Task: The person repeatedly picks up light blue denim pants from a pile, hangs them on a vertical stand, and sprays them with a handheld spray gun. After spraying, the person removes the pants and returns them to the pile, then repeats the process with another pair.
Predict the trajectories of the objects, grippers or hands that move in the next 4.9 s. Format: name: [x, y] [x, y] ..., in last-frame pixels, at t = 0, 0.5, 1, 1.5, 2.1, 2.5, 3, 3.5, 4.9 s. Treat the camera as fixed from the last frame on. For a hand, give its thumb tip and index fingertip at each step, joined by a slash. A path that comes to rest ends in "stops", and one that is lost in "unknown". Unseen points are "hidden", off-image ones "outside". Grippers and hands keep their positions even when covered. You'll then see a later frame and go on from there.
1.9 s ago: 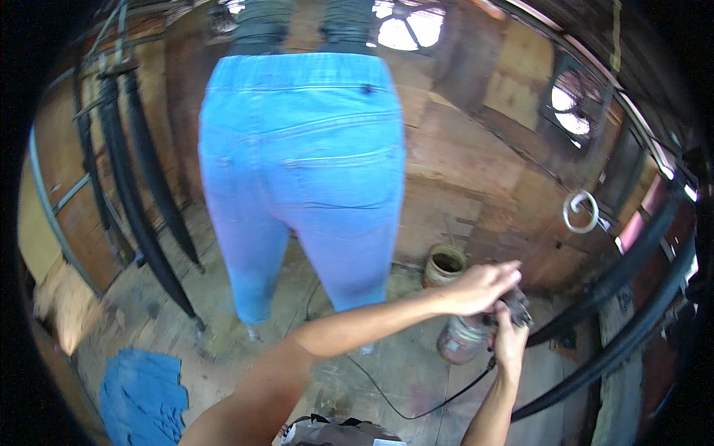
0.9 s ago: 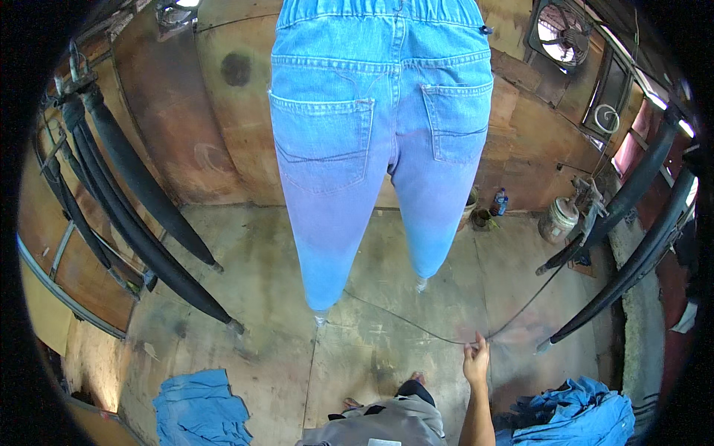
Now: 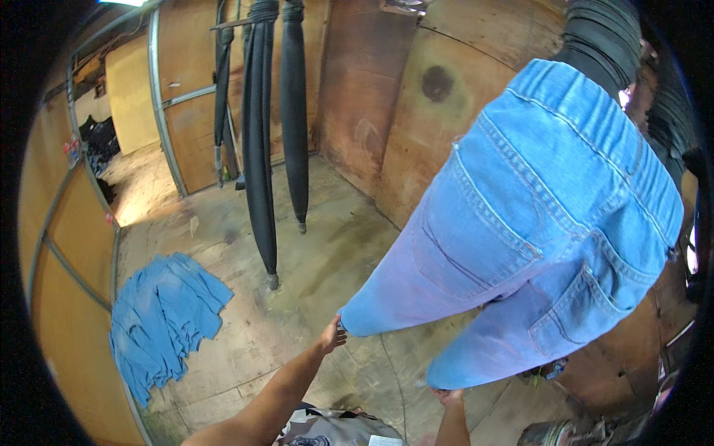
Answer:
blue jeans with purple tint: [530, 240] [541, 245] [539, 297] [534, 293] [507, 285] [497, 303] [437, 371] [382, 423] [91, 286]
left hand: [339, 313]/[343, 323] [357, 307]/[353, 307] [358, 308]/[351, 311] [349, 330]/[344, 336] [318, 343]/[314, 346] [376, 322]/[372, 332] [335, 347]/[334, 355] [291, 376]/[290, 383] [58, 291]/[65, 297]
right hand: [461, 372]/[447, 372] [455, 389]/[450, 391] [410, 433]/[410, 433] [413, 424]/[417, 427] [407, 432]/[406, 435] [446, 389]/[448, 389] [386, 434]/[390, 435] outside [155, 313]/[159, 318]

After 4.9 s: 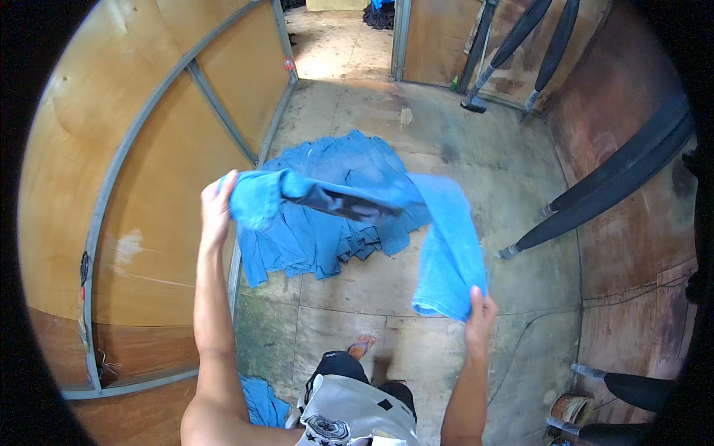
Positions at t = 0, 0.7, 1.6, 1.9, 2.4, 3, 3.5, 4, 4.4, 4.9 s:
blue jeans with purple tint: [363, 206] [410, 303] stops
left hand: [233, 174]/[246, 184] [336, 344]/[333, 336] outside [386, 443]/[384, 440] [407, 412]/[404, 408] outside outside outside outside outside
right hand: [472, 291]/[464, 292] [444, 437]/[442, 436] outside outside outside outside outside outside outside unknown

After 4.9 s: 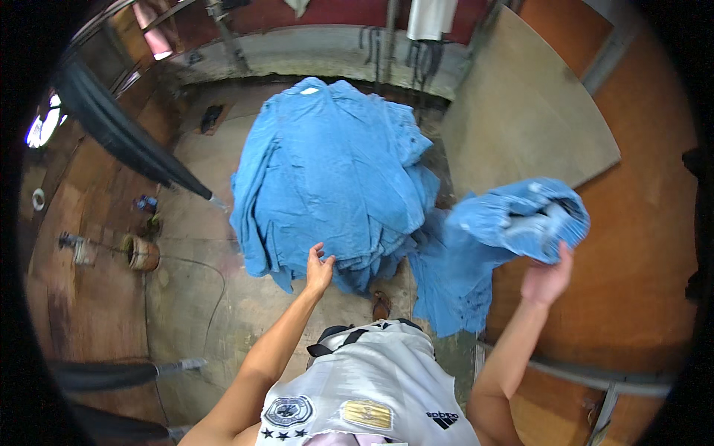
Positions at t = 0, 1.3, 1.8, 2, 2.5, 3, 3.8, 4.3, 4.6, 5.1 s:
light blue jeans: [515, 225] [439, 258] [439, 258] [439, 258] [439, 258] [439, 258] [439, 258] [439, 258] [439, 258] hidden
light blue jeans: [318, 173] [332, 223] [333, 294] [329, 289] [333, 289] [324, 306] [374, 328] [520, 220] [498, 228] [456, 244]
left hand: [333, 255]/[321, 243] [335, 221]/[336, 218] [299, 309]/[298, 298] [308, 303]/[295, 299] [294, 306]/[295, 295] [277, 307]/[280, 327] [362, 361]/[368, 349] [323, 260]/[326, 258] [325, 246]/[303, 248] [296, 243]/[306, 236]
right hand: [564, 243]/[560, 227] [425, 246]/[401, 258] [350, 248]/[338, 251] [323, 272]/[317, 271] [329, 275]/[329, 256] [335, 297]/[333, 288] [390, 328]/[397, 313] [569, 220]/[551, 201] [532, 279]/[537, 274] [429, 266]/[427, 267]

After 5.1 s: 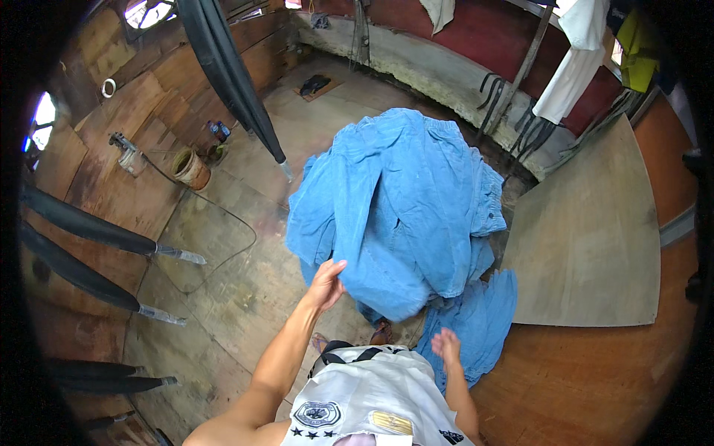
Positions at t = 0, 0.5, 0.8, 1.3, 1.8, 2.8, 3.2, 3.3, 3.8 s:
light blue jeans: [363, 223] [364, 228] [358, 272] [264, 344] [195, 338] [174, 293] [174, 301] [182, 303] [242, 318]
left hand: [341, 260]/[353, 257] [343, 278]/[357, 283] [311, 236]/[322, 235] [279, 386]/[280, 364] [180, 345]/[177, 329] [160, 303]/[169, 309] [158, 314]/[166, 319] [172, 321]/[181, 328] [233, 324]/[233, 325]
right hand: [443, 331]/[441, 330] [367, 323]/[366, 322] [376, 366]/[378, 364] [262, 340]/[265, 324] [174, 316]/[180, 317] [178, 269]/[178, 268] [169, 276]/[169, 269] [173, 279]/[173, 273] [237, 292]/[239, 289]

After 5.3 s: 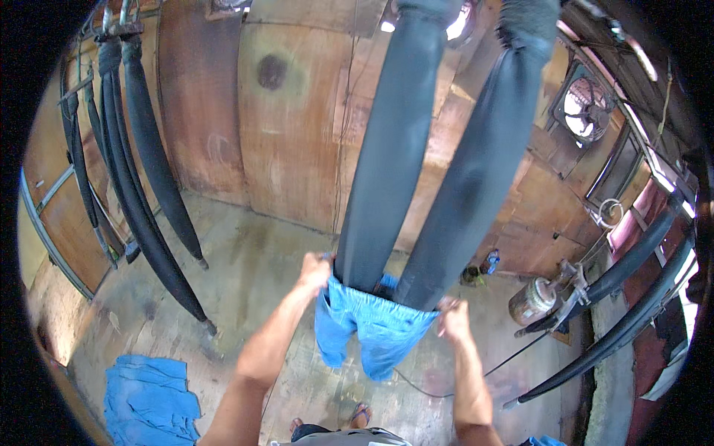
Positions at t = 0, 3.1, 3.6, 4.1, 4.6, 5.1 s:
light blue jeans: [370, 321] [431, 143] [398, 155] [418, 182] [439, 215] [451, 210]
black inflatable leg form: [437, 156] hidden hidden hidden [427, 58] [397, 44]
right hand: [441, 302]/[437, 310] [450, 39]/[460, 60] [493, 45]/[486, 59] [538, 227]/[543, 217] [571, 303]/[584, 306] [559, 284]/[560, 271]

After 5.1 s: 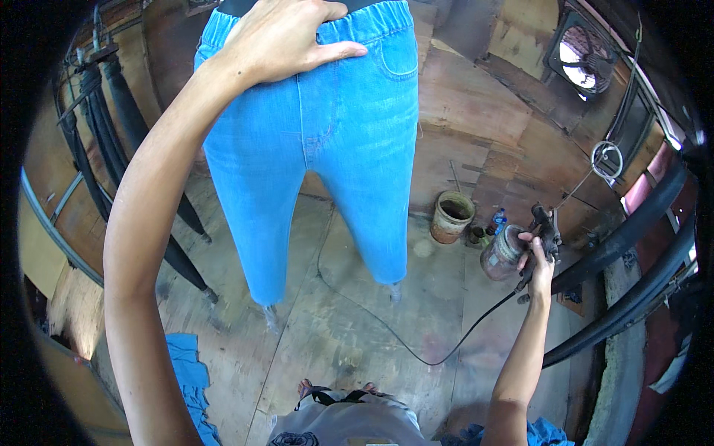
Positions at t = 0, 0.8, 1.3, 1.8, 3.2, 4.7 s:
spray gun with canister: [520, 249] [409, 371] [332, 354] [352, 363] [273, 344] [351, 384]
light blue jeans: [310, 139] [307, 155] [313, 158] [283, 154] [300, 155] [308, 153]
black inflatable leg form: [301, 7] [292, 11] outside outside hidden outside
left hand: [358, 52]/[317, 32] [383, 54]/[358, 37] [385, 41]/[363, 29] [354, 46]/[335, 22] [307, 2]/outside outside
right hand: [538, 239]/[540, 223] [436, 336]/[436, 333] [401, 330]/[444, 285] [375, 313]/[387, 294] [310, 324]/[334, 303] [385, 357]/[393, 341]

